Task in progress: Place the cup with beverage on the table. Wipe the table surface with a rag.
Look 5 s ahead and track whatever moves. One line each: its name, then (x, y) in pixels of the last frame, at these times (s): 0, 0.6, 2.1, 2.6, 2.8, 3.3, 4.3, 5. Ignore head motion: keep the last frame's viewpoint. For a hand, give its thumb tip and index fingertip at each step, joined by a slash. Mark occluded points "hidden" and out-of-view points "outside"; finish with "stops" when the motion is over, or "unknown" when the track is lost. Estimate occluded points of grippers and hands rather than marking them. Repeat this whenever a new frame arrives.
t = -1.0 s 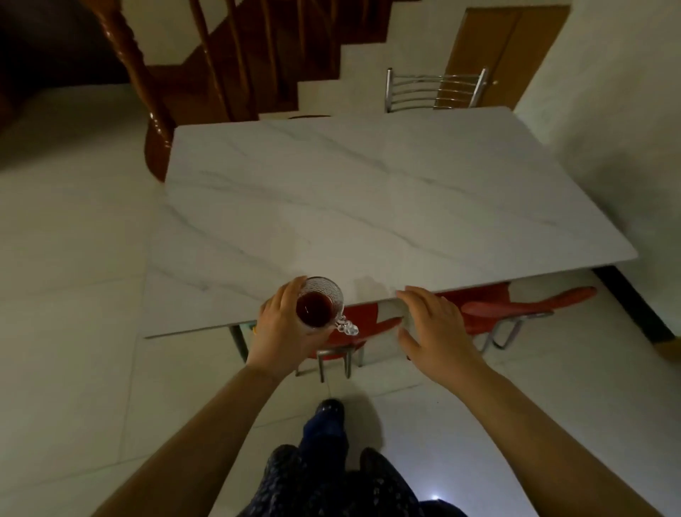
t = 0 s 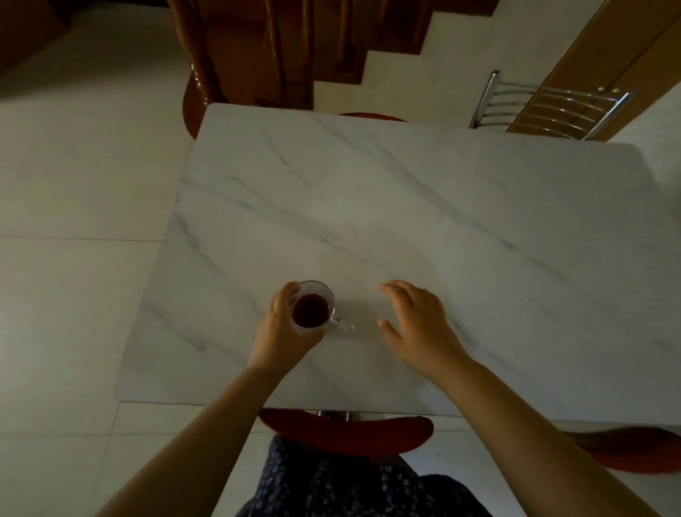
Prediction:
right hand: (380, 317)/(382, 284) (393, 326)/(395, 293) unknown

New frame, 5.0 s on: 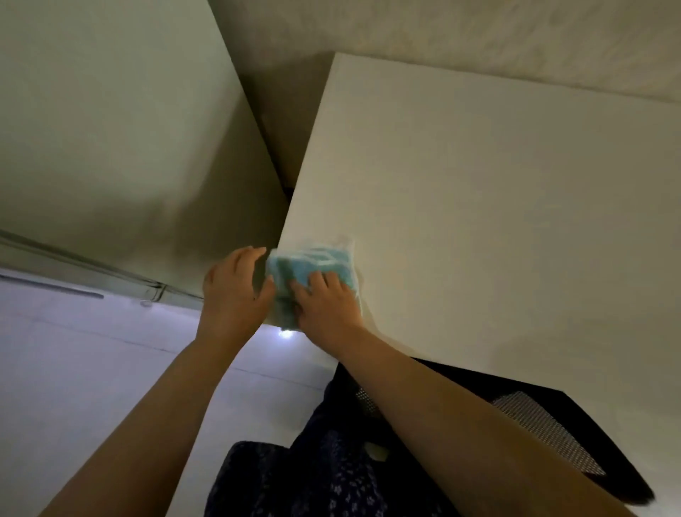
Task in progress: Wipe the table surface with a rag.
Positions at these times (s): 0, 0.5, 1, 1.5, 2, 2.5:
light blue rag: (310, 279) (458, 249) (355, 304) (580, 329) outside outside
left hand: (269, 271)/(261, 247) (289, 280)/(290, 256) (288, 287)/(289, 265) (524, 317)/(535, 291) outside outside
right hand: (294, 308)/(296, 281) (435, 261)/(451, 243) (352, 341)/(349, 312) (604, 344)/(599, 316) outside outside

